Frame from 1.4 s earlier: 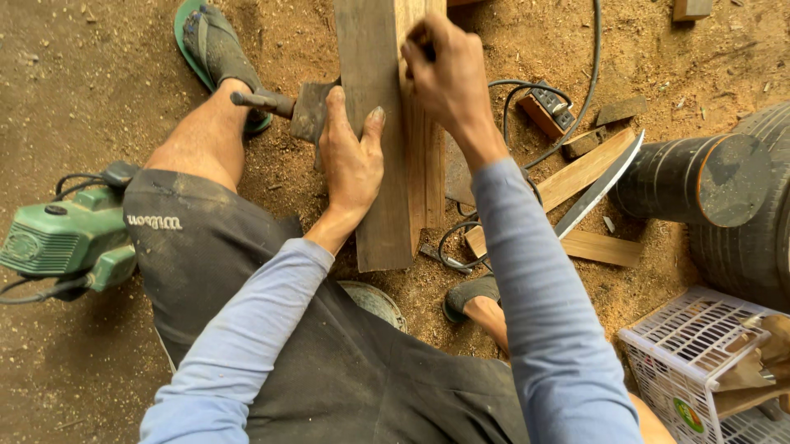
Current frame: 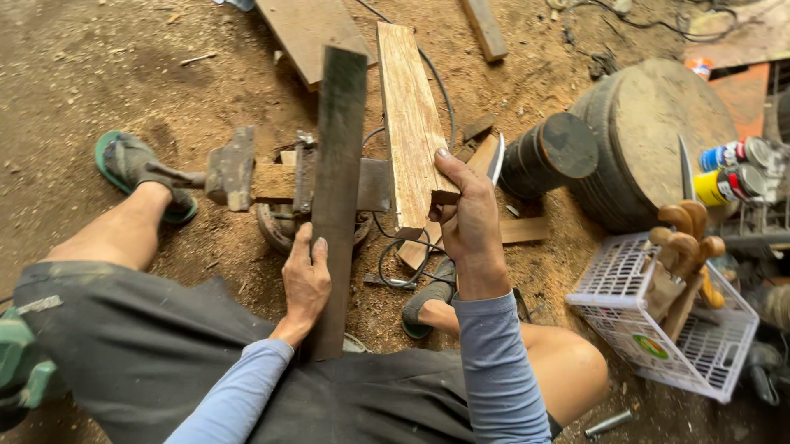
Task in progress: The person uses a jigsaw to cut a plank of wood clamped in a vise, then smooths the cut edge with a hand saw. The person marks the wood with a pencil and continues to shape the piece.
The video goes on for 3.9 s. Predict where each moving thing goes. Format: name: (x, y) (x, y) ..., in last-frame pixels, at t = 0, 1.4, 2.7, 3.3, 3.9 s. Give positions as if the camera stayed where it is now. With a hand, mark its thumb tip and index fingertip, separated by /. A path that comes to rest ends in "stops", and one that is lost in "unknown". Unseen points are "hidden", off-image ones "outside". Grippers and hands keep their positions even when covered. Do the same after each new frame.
light notched wooden plank: (412, 130) (432, 211) (403, 179) (375, 168) (419, 120)
dark thin wooden slat: (336, 197) (398, 229) stops
left hand: (321, 239)/(310, 219) (345, 269)/(340, 255) (343, 230)/(335, 222) (350, 246)/(336, 241) (493, 168)/(484, 170)
right hand: (449, 154)/(430, 159) (415, 267)/(415, 264) (401, 256)/(395, 240) (423, 238)/(426, 223) (504, 175)/(492, 177)

